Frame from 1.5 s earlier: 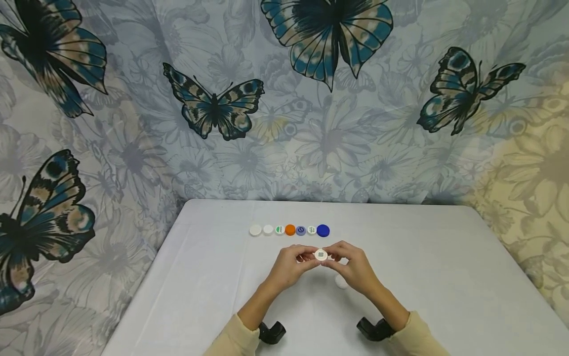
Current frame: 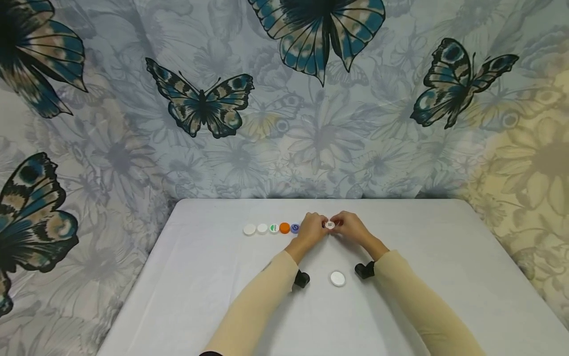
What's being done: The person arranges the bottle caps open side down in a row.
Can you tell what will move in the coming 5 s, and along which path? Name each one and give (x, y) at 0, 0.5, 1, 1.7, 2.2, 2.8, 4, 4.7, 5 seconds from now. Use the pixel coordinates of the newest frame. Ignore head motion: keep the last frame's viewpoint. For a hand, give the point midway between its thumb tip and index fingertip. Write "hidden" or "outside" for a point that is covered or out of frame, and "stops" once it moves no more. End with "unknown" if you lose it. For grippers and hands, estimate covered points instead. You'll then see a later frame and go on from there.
large plain white bottle cap: (337, 278) (337, 278) (337, 278) (338, 278) (339, 278) (332, 272) (314, 256) stops
left hand: (338, 227) (336, 229) (336, 260) (342, 280) (344, 280) (338, 275) (319, 256) stops
right hand: (339, 227) (345, 232) (348, 264) (347, 283) (347, 282) (341, 275) (323, 257) stops

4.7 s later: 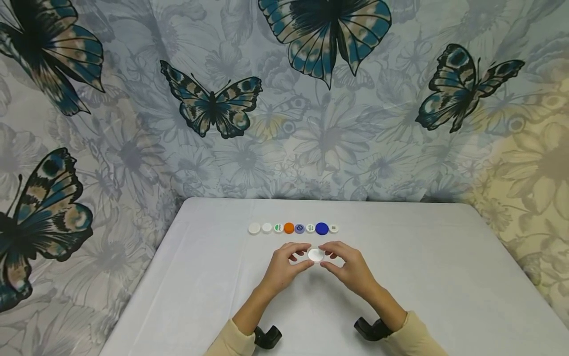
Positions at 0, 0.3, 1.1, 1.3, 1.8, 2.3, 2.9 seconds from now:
large plain white bottle cap: (316, 255) (316, 254) (316, 254) (315, 254) (315, 255) (318, 252) (335, 236)
left hand: (321, 255) (320, 253) (318, 252) (317, 251) (321, 258) (324, 255) (341, 239)
right hand: (328, 258) (329, 257) (330, 254) (327, 258) (326, 259) (329, 256) (345, 239)

